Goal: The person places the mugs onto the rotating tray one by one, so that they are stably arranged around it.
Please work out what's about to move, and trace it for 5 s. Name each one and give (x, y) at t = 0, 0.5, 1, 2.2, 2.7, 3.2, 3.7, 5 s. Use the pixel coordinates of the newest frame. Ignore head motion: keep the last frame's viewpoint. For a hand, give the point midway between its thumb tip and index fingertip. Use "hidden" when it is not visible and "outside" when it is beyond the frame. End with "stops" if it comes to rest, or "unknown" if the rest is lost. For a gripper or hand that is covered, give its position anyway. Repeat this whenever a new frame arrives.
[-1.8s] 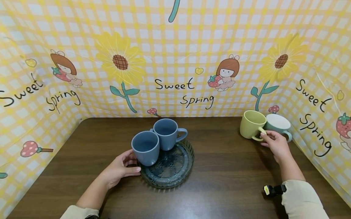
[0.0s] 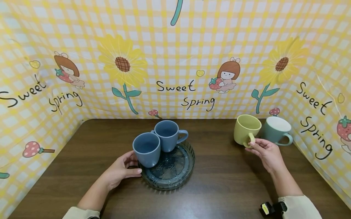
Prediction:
yellow-green mug: (247, 130) (241, 131) (235, 131) (224, 133) (219, 133) (213, 135) (206, 135) (189, 137)
blue mug: (167, 136) (167, 136) (166, 136) (164, 135) (164, 135) (163, 135) (163, 135) (159, 136)
right hand: (243, 141) (237, 143) (233, 146) (224, 150) (220, 151) (215, 152) (209, 153) (192, 152)

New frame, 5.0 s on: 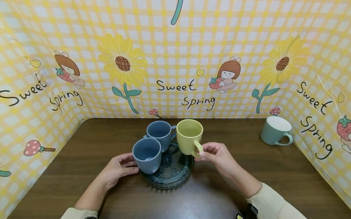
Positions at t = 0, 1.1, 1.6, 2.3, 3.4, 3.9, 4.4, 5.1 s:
yellow-green mug: (189, 136) (182, 141) (182, 141) (179, 139) (177, 137) stops
blue mug: (147, 155) (148, 156) (148, 156) (149, 159) (153, 162) stops
blue mug: (159, 135) (158, 135) (158, 135) (155, 136) (152, 138) stops
right hand: (192, 152) (187, 154) (189, 151) (189, 146) (190, 139) (193, 140) (200, 141) (208, 142)

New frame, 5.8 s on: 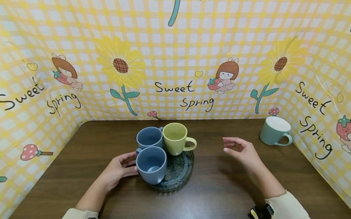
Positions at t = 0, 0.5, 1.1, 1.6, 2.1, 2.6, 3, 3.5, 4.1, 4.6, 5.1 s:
right hand: (217, 143) (223, 144) (234, 144) (242, 142) (249, 139) (256, 137) (260, 136) (264, 137) (271, 137) (277, 136) (279, 138)

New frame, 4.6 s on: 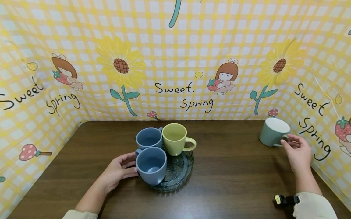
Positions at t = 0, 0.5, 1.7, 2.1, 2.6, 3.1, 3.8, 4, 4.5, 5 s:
yellow-green mug: (175, 139) (175, 139) (175, 139) (175, 139) (172, 139) (171, 138) (170, 137) (168, 137) (166, 136) (165, 136)
teal mug with white inside: (275, 132) (275, 132) (271, 133) (268, 133) (264, 132) (260, 131) (256, 131) (254, 131) (250, 130) (244, 131)
blue mug: (151, 166) (151, 166) (151, 166) (151, 166) (154, 167) (155, 167) (158, 168) (159, 168) (162, 168) (163, 168)
blue mug: (150, 142) (150, 142) (150, 142) (150, 142) (148, 144) (147, 144) (146, 146) (146, 147) (145, 149) (145, 150)
right hand: (276, 137) (278, 139) (269, 142) (267, 142) (262, 142) (259, 142) (256, 142) (254, 142) (251, 142) (247, 143)

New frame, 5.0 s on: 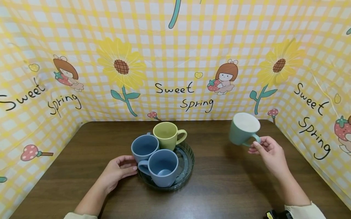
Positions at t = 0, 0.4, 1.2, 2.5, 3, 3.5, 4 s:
yellow-green mug: (166, 136) (165, 135) (162, 135) (159, 136) (158, 136) stops
teal mug with white inside: (244, 129) (238, 130) (223, 132) (198, 136) (189, 139) (184, 138) (181, 141)
blue mug: (163, 168) (164, 167) (169, 167) (172, 166) (173, 166) (176, 165) (176, 165)
blue mug: (145, 150) (145, 150) (145, 154) (146, 157) (146, 158) stops
right hand: (247, 142) (243, 143) (229, 147) (204, 150) (195, 151) (189, 151) (186, 155)

